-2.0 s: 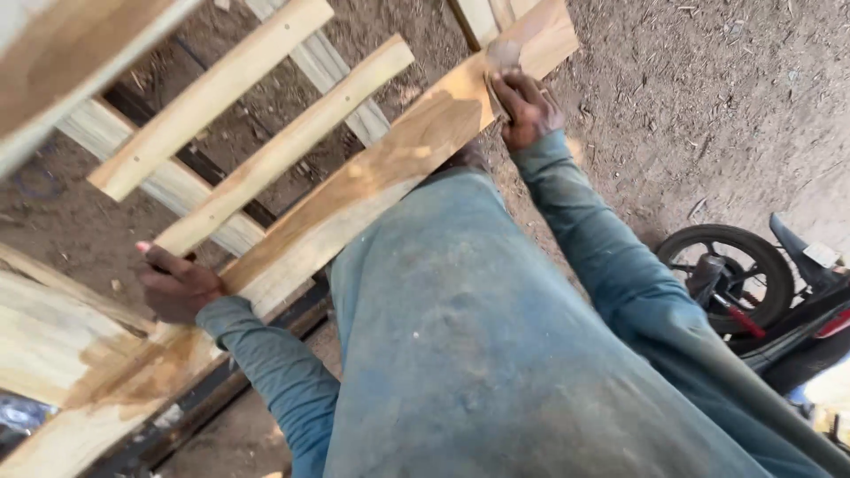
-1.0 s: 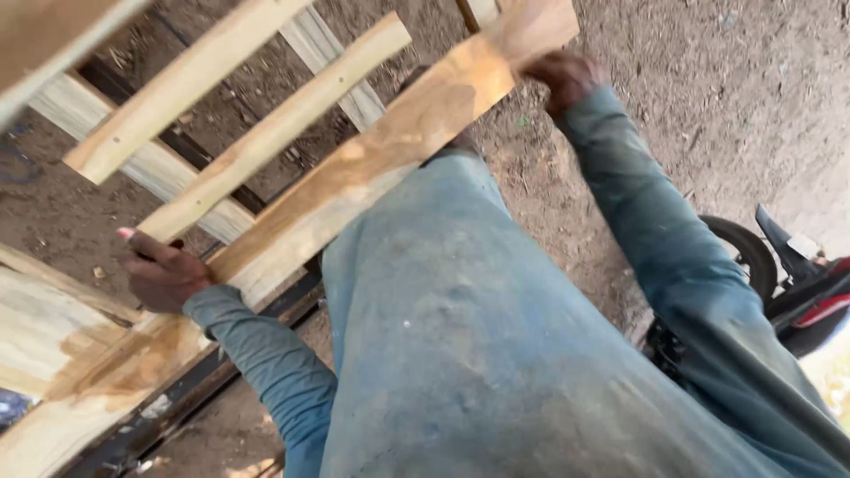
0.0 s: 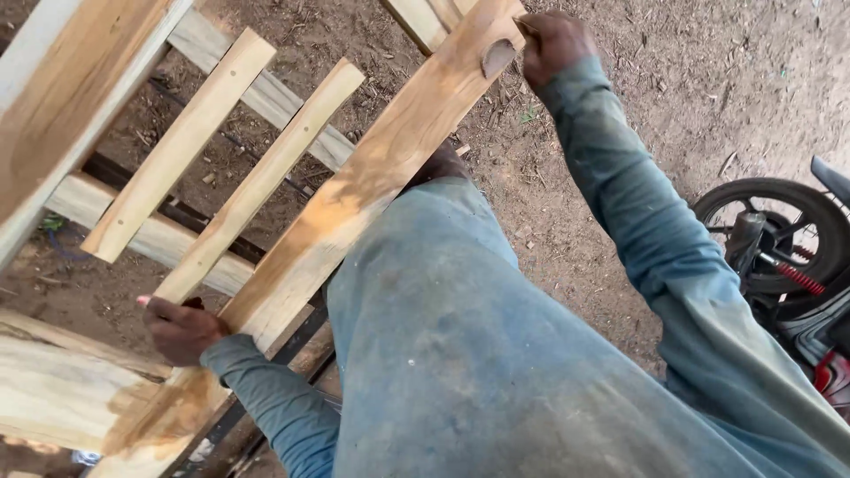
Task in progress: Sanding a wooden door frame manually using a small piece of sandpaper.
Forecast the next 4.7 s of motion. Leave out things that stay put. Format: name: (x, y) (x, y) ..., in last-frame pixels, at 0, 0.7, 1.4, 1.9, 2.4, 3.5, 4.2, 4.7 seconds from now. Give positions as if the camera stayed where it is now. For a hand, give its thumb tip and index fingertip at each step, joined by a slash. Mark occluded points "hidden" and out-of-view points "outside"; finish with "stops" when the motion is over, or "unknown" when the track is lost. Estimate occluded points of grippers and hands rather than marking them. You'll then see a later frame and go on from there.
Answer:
small brown piece of sandpaper: (523, 27) (495, 23) (513, 52) (498, 37) (499, 6) (435, 134) (428, 143) (421, 96)
left hand: (139, 299)/(168, 304) (136, 301)/(163, 306) (141, 303)/(166, 303) (143, 303)/(173, 307) (140, 303)/(163, 308) (140, 310)/(155, 306) (140, 308)/(160, 308) (171, 275)/(127, 284)
right hand: (529, 29)/(521, 25) (500, 28)/(481, 17) (515, 55)/(497, 52) (514, 60)/(493, 46) (500, 1)/(501, 3) (439, 141)/(432, 132) (444, 160)/(423, 151) (432, 112)/(431, 95)

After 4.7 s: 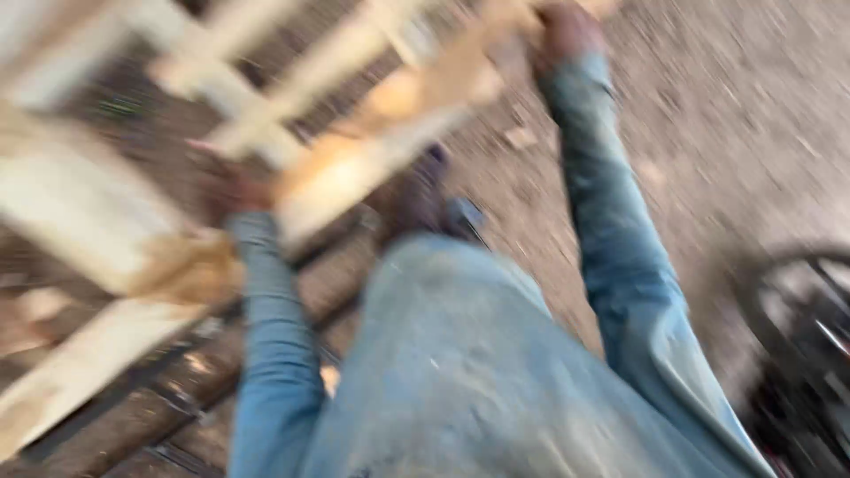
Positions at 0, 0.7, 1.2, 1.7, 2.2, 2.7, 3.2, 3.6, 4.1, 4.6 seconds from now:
small brown piece of sandpaper: (534, 21) (471, 128) (549, 67) (514, 160) (534, 66) (458, 143) (516, 57) (539, 68) (554, 105) (524, 40)
left hand: (241, 160)/(202, 152) (262, 151)/(250, 164) (220, 157)/(232, 167) (222, 146)/(231, 164) (220, 146)/(225, 162) (221, 148)/(224, 162) (220, 147)/(231, 164) (218, 146)/(226, 165) (222, 146)/(249, 174) (219, 149)/(236, 177)
right hand: (540, 41)/(543, 23) (472, 129)/(468, 116) (547, 98)/(552, 71) (524, 157)/(519, 133) (544, 65)/(536, 69) (468, 135)/(452, 130) (533, 69)/(516, 53) (561, 80)/(533, 66) (569, 106)/(552, 91) (529, 37)/(525, 38)

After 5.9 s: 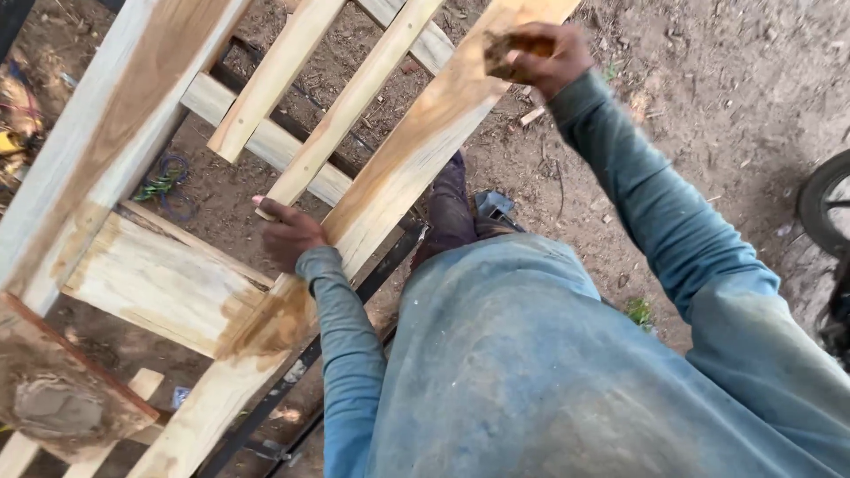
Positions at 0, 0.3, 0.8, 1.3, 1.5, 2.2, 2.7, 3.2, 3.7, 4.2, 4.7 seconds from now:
small brown piece of sandpaper: (502, 56) (452, 68) (477, 56) (463, 62) (445, 53) (461, 93) (408, 8) outside outside (412, 28) outside
right hand: (511, 59)/(501, 41) (476, 70)/(447, 62) (484, 58)/(471, 60) (462, 48)/(456, 52) (444, 62)/(445, 62) (483, 79)/(454, 90) (420, 7)/outside (404, 23)/(406, 6) outside (422, 20)/(406, 30) outside

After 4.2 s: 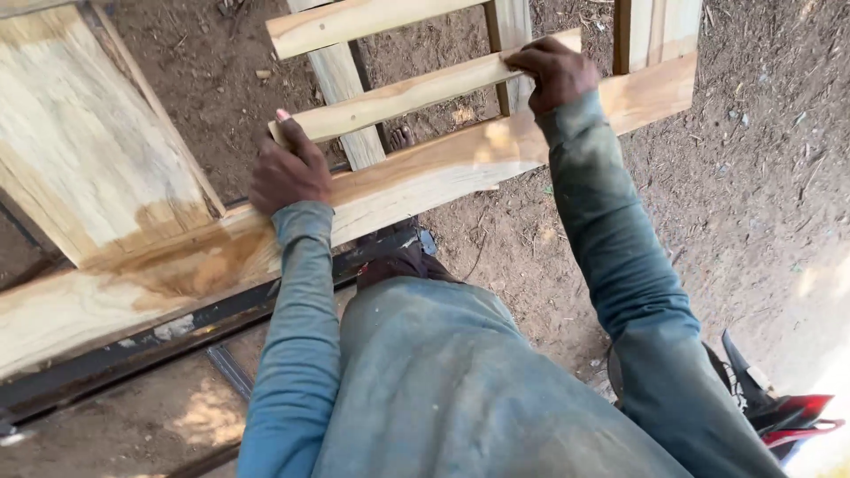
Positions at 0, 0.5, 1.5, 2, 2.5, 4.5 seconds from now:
small brown piece of sandpaper: (515, 62) (540, 39) (520, 43) (537, 30) (537, 3) hidden
left hand: (283, 116)/(269, 130) (281, 113)/(274, 134) (290, 115)/(267, 125) (283, 113)/(268, 126) (283, 114)/(265, 125) (274, 131)/(264, 146)
right hand: (527, 62)/(510, 60) (555, 29)/(547, 18) (548, 61)/(529, 63) (530, 30)/(532, 31) outside outside

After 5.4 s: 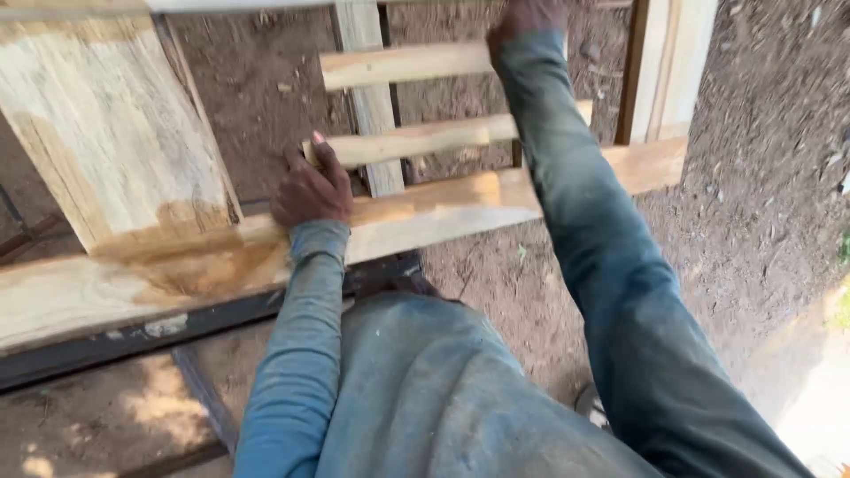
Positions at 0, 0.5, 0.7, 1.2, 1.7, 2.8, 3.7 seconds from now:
small brown piece of sandpaper: hidden hidden (532, 14) (557, 64) (527, 36) (560, 47) outside

